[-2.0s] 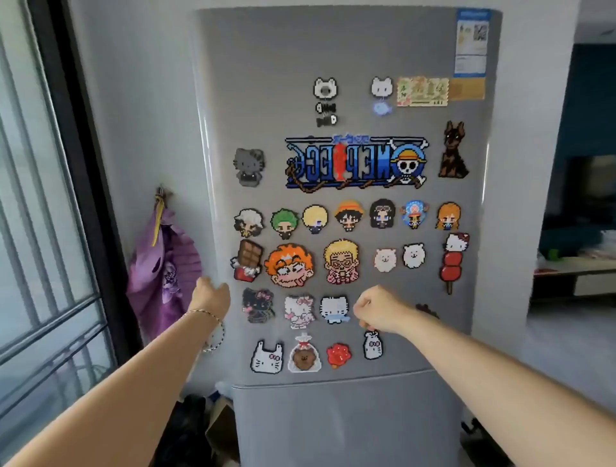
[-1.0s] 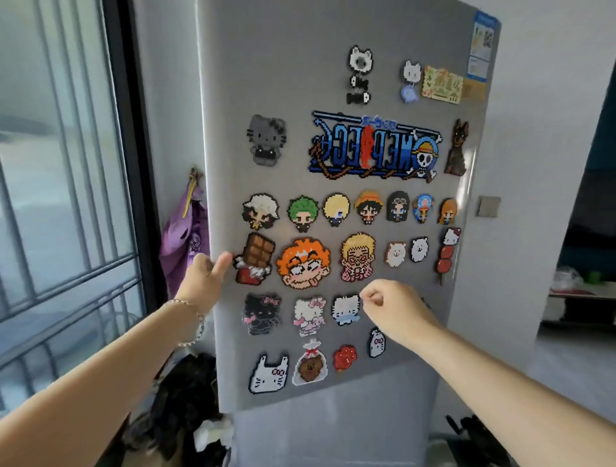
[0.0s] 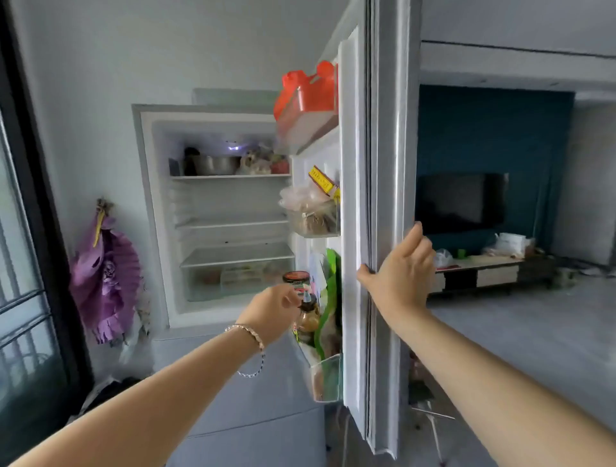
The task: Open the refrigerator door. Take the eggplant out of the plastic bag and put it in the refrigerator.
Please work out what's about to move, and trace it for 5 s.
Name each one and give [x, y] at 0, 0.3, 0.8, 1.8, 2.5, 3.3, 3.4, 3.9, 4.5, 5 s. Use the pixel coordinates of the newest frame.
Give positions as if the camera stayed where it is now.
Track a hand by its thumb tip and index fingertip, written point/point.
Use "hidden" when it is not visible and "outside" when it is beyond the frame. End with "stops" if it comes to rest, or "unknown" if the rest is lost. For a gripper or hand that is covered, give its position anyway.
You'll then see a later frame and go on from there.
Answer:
refrigerator door with magnets: [351, 226] [396, 216] [406, 217] hidden hidden hidden hidden hidden hidden hidden
left hand: [292, 306]/[299, 307] [342, 297]/[352, 298] [361, 295]/[372, 295] unknown
right hand: [358, 261]/[418, 221] [441, 253]/[488, 222] [467, 244]/[503, 219] unknown

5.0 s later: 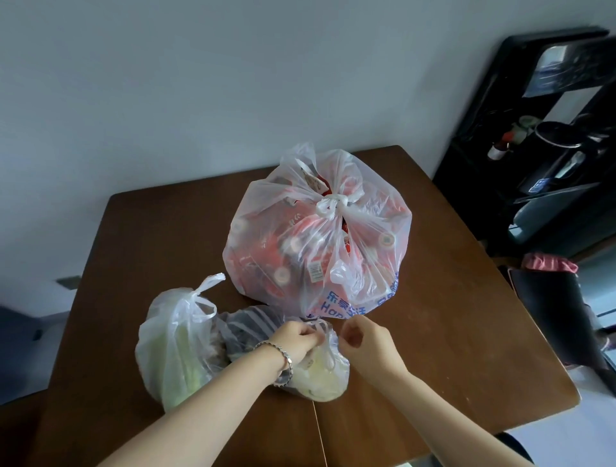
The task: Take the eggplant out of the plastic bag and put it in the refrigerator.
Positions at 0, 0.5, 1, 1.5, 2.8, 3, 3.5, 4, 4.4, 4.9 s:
clear plastic bag: [284, 351] [283, 355] [280, 355] [288, 359] [285, 346] [277, 347] [284, 354] [321, 382] [343, 405] [343, 405]
whole round eggplant: [250, 332] [247, 333] [243, 331] [266, 354] [267, 332] [267, 332] [279, 330] [306, 349] [295, 323] [243, 270]
cut eggplant half: [321, 376] [319, 378] [319, 376] [310, 379] [307, 350] [314, 345] [343, 346] [363, 330] [368, 347] [356, 287]
left hand: [327, 329]/[322, 344] [304, 320]/[311, 329] [306, 327]/[315, 307] [250, 300]/[250, 318] [262, 342]/[254, 329] [234, 355]/[234, 335] [299, 354]/[278, 317] [321, 351]/[308, 320] [272, 301]/[288, 309] [213, 257]/[273, 259]
right hand: [341, 340]/[343, 341] [326, 354]/[334, 359] [317, 313]/[324, 295] [367, 304]/[369, 331] [288, 371]/[322, 317] [287, 375]/[322, 306] [322, 367]/[351, 302] [340, 356]/[367, 293] [353, 386]/[363, 303] [338, 303]/[369, 238]

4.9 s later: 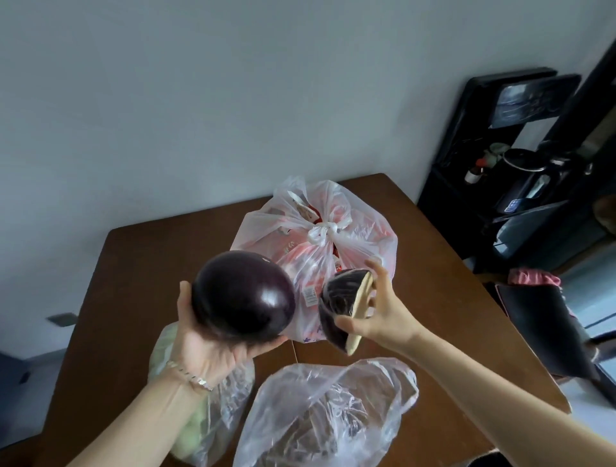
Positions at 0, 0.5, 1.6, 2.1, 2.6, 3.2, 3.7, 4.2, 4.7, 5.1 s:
whole round eggplant: [244, 297] [425, 303] hidden hidden hidden hidden hidden hidden hidden hidden
cut eggplant half: [346, 308] [504, 362] hidden hidden hidden hidden hidden hidden hidden hidden
left hand: [215, 286]/[270, 285] [431, 283]/[436, 264] unknown
right hand: [331, 324]/[358, 262] [454, 363]/[521, 305] unknown

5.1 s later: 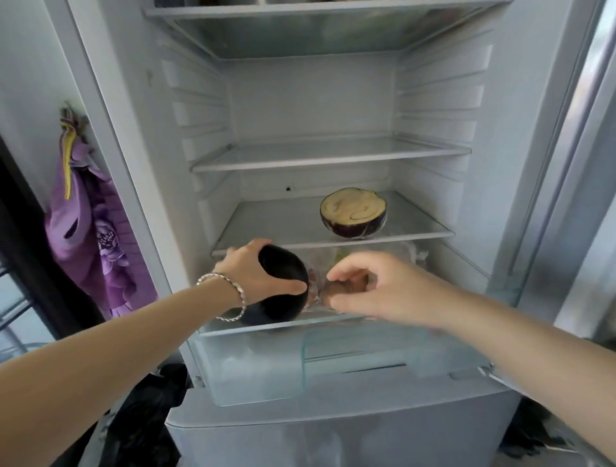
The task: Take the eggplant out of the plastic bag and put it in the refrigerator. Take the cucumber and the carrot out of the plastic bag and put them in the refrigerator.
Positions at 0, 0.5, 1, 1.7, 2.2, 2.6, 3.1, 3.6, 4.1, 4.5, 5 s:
whole round eggplant: [270, 286] [260, 341] [263, 338] [264, 341] [268, 343] [278, 348] [278, 348] [278, 348] [278, 348] hidden hidden
cut eggplant half: [353, 213] [353, 213] [345, 213] [346, 298] [343, 315] [330, 262] [330, 262] [330, 262] [330, 262] hidden hidden
clear crisper drawer: [356, 347] [356, 347] [356, 347] [356, 347] [356, 347] [344, 344] [332, 278] [342, 273] [342, 273] hidden hidden
left hand: [313, 287]/[277, 247] [300, 321]/[271, 302] [296, 316]/[283, 296] [278, 311]/[278, 300] [290, 298]/[283, 307] [318, 332]/[291, 306] [305, 280]/[287, 230] [290, 277]/[307, 240] [157, 413]/[147, 418] unknown
right hand: [326, 302]/[323, 288] [318, 324]/[331, 331] [318, 221]/[355, 181] [334, 323]/[333, 272] [310, 300]/[331, 287] [370, 347]/[335, 287] [347, 281]/[357, 225] [342, 274]/[343, 244] [241, 388]/[244, 384] unknown

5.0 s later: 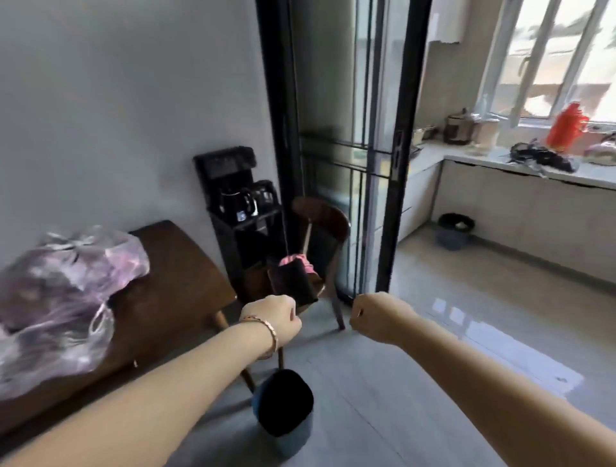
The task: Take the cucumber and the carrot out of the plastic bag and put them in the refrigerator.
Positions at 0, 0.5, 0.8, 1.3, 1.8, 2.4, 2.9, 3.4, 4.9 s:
left hand: [298, 311]/[295, 317] [99, 299]/[104, 304] [25, 303]/[28, 311] outside outside outside outside outside outside
right hand: [359, 318]/[359, 328] [155, 281]/[158, 288] [96, 280]/[100, 287] [4, 298]/[8, 305] outside [11, 301]/outside outside outside [13, 279]/outside

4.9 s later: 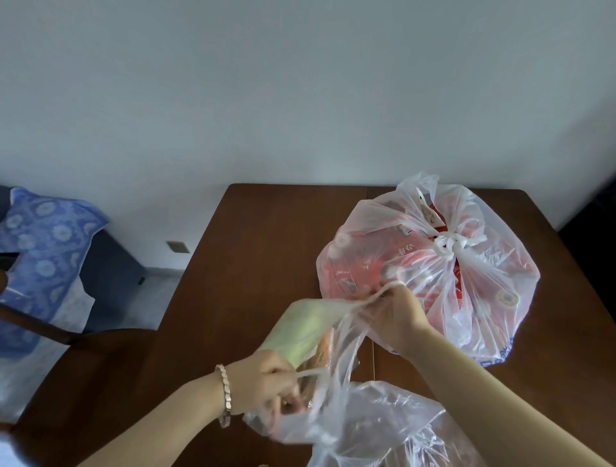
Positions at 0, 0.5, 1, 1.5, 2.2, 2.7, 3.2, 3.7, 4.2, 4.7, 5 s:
translucent white plastic bag: [308, 371] [287, 373] [293, 370] [272, 385] [281, 381] [275, 382] [275, 382] [275, 382] [275, 382] hidden hidden
pale green cucumber: [296, 337] [293, 348] [294, 363] [289, 372] [289, 372] [300, 359] [235, 350] [256, 303] outside hidden hidden
plastic-wrapped carrot: [316, 371] [305, 382] [296, 392] [287, 402] [287, 402] [287, 402] [314, 382] [328, 333] outside hidden hidden
left hand: [299, 377]/[284, 404] [246, 368]/[257, 350] unknown
right hand: [392, 300]/[384, 287] [343, 339]/[352, 324] [393, 324]/[369, 318] [313, 380]/[297, 386] [365, 350]/[348, 329] [314, 401]/[293, 405] [296, 410]/[285, 390] [316, 346]/[317, 303] outside unknown

